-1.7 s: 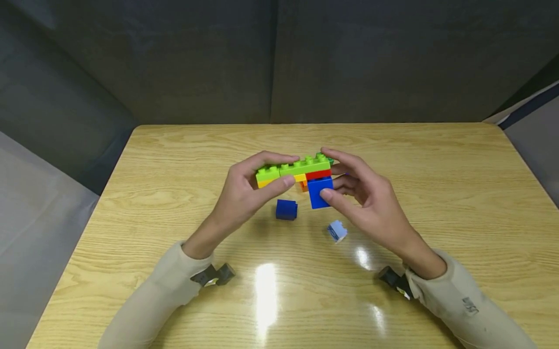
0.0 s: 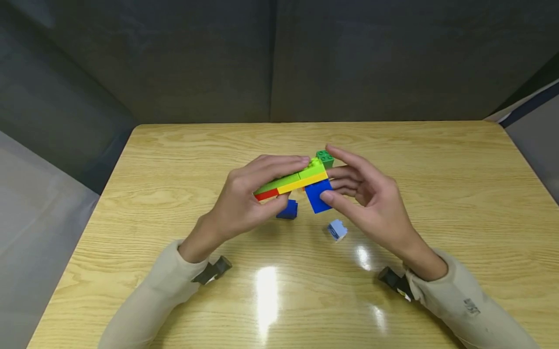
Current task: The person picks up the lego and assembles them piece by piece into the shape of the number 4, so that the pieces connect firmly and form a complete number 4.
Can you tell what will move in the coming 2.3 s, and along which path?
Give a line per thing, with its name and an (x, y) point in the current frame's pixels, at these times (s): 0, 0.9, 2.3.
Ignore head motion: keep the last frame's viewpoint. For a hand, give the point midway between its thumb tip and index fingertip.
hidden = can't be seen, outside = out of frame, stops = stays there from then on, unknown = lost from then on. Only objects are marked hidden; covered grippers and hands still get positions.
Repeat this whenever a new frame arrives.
lime, yellow and red lego bar: (292, 181) (297, 185) (283, 160)
tall blue lego brick: (320, 196) (313, 203) (309, 181)
left hand: (305, 179) (315, 194) (287, 159)
right hand: (331, 174) (321, 184) (351, 174)

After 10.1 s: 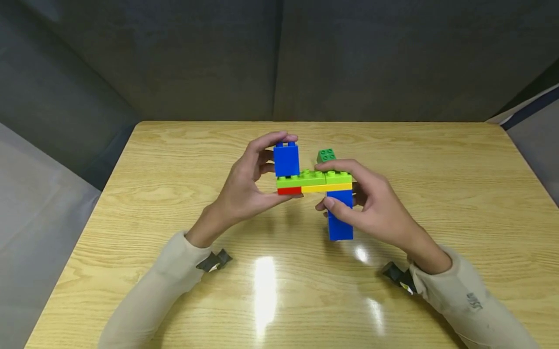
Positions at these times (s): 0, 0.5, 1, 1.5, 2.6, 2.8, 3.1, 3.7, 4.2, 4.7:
lime, yellow and red lego bar: (314, 182) (312, 187) (315, 190) (313, 192) (316, 189) (319, 190) (318, 189) (316, 192) (315, 194) (313, 182)
tall blue lego brick: (341, 201) (340, 204) (343, 205) (341, 208) (344, 209) (346, 209) (345, 209) (344, 211) (344, 212) (336, 205)
tall blue lego brick: (341, 228) (341, 232) (346, 236) (343, 238) (344, 240) (346, 240) (346, 241) (344, 243) (346, 245) (333, 230)
tall blue lego brick: (286, 160) (283, 164) (283, 170) (281, 173) (281, 163) (284, 163) (287, 165) (284, 169) (284, 175) (285, 159)
left hand: (300, 169) (297, 174) (297, 179) (299, 182) (289, 159) (288, 158) (294, 170) (301, 179) (302, 183) (303, 164)

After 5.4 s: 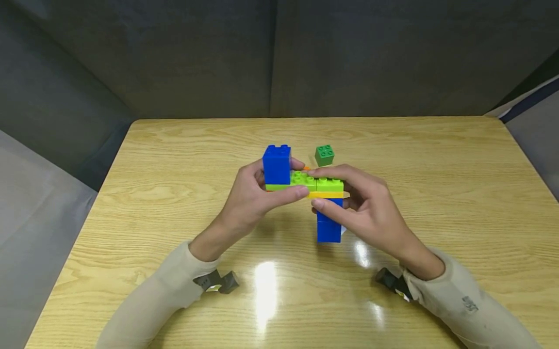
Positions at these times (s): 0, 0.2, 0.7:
left hand: (310, 178) (304, 168) unknown
right hand: (319, 187) (322, 175) unknown

